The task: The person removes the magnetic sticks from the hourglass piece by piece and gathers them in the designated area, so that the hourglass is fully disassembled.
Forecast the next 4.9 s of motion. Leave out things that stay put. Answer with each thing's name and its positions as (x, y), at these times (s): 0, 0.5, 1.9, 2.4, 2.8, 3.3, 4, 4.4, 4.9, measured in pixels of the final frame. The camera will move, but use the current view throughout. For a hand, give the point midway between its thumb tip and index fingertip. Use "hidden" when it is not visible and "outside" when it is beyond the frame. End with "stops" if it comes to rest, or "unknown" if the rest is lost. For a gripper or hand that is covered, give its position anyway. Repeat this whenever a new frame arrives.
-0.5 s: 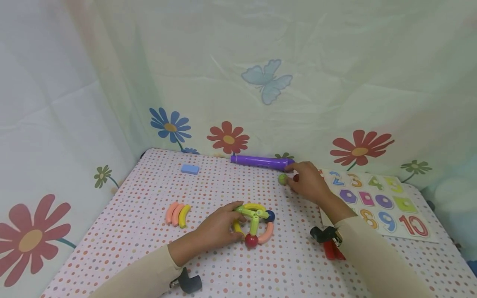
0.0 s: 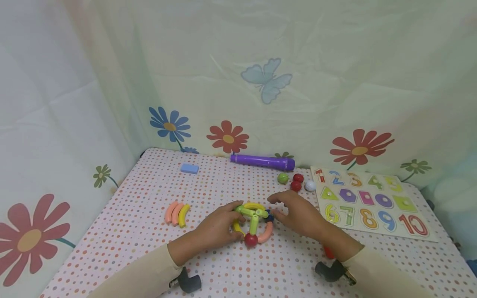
straight light green stick: (262, 213) (262, 213) (268, 206) (282, 206) (297, 214) (312, 232) (320, 245) stops
right hand: (280, 207) (273, 212) (277, 206) (292, 208) (307, 215) (319, 235) (328, 249) (329, 251) (320, 241)

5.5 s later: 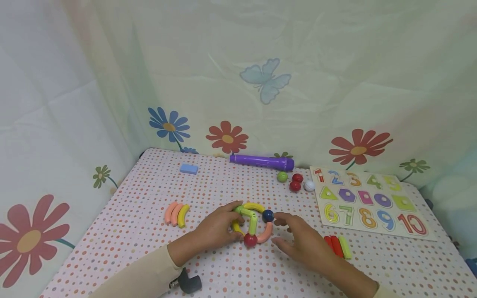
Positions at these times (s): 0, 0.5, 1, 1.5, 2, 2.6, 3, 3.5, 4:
straight light green stick: (253, 225) (253, 225) (252, 226) (253, 225) (262, 226) (290, 229) (309, 238) (342, 242) (354, 247)
right hand: (284, 229) (268, 226) (263, 226) (263, 225) (271, 228) (300, 231) (317, 241) (348, 244) (360, 249)

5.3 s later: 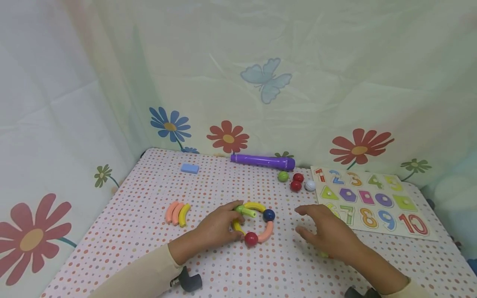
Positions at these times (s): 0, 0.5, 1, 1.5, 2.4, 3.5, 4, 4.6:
straight light green stick: (248, 212) (248, 212) (248, 212) (249, 212) (258, 210) (311, 215) (333, 221) (360, 230)
left hand: (254, 230) (254, 230) (251, 220) (253, 209) stops
right hand: (307, 222) (277, 215) (264, 216) (261, 216) (273, 215) (326, 220) (349, 227) (376, 235)

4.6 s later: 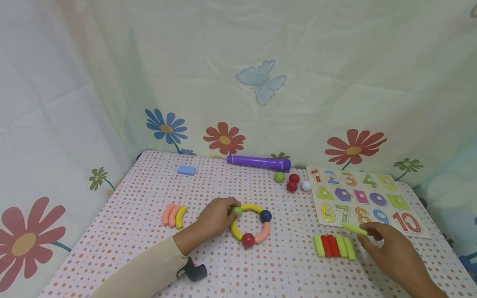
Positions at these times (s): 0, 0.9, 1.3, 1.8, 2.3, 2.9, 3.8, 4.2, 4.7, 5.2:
straight light green stick: (355, 229) (360, 248) (357, 249) stops
right hand: (371, 233) (373, 254) (370, 254) (361, 234) (292, 224) (261, 223) stops

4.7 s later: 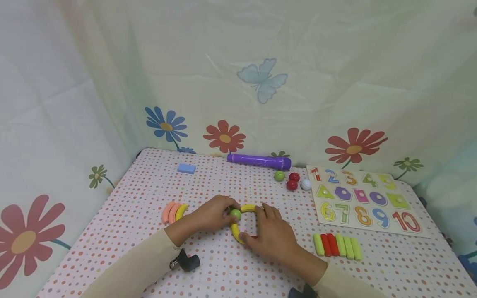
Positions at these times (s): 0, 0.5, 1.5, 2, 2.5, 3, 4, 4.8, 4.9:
green magnetic ball: (236, 214) (235, 215) (232, 192) (233, 178) (231, 170) (231, 170) (233, 166) stops
curved yellow stick: (250, 208) (250, 208) (250, 208) (250, 208) (250, 208) (250, 208) (250, 208) (240, 226) (240, 226)
curved yellow stick: (236, 233) (236, 233) (236, 233) (236, 233) (236, 233) (236, 233) (238, 235) (261, 255) (262, 255)
curved pink stick: (265, 232) (265, 232) (265, 232) (265, 232) (265, 232) (265, 232) (266, 233) (263, 221) (262, 220)
dark blue magnetic ball: (265, 215) (265, 215) (265, 215) (265, 215) (265, 215) (265, 215) (263, 214) (252, 216) (253, 216)
red magnetic ball: (251, 239) (251, 239) (251, 239) (251, 239) (251, 239) (251, 239) (255, 241) (274, 240) (274, 238)
left hand: (250, 215) (249, 215) (244, 191) (244, 177) (242, 170) (242, 167) (253, 204) (253, 223) (254, 225)
right hand: (259, 221) (259, 220) (268, 226) (269, 228) (269, 228) (269, 228) (268, 228) (274, 232) (276, 232)

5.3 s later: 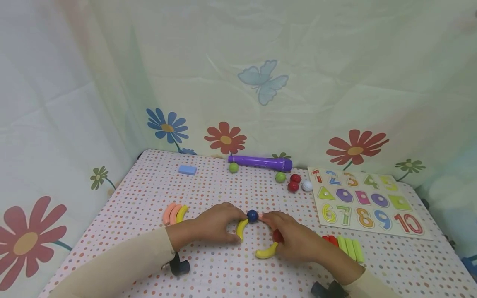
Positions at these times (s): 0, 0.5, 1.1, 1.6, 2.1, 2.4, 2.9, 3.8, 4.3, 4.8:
curved yellow stick: (241, 228) (242, 228) (237, 230) (226, 224) (208, 218) (200, 216) (189, 217) stops
curved yellow stick: (268, 253) (268, 253) (268, 253) (268, 253) (268, 253) (268, 253) (268, 253) (268, 253) (268, 253) (256, 248)
left hand: (254, 230) (256, 232) (253, 233) (242, 226) (223, 220) (214, 219) (204, 219) (207, 219) (230, 230) (245, 238)

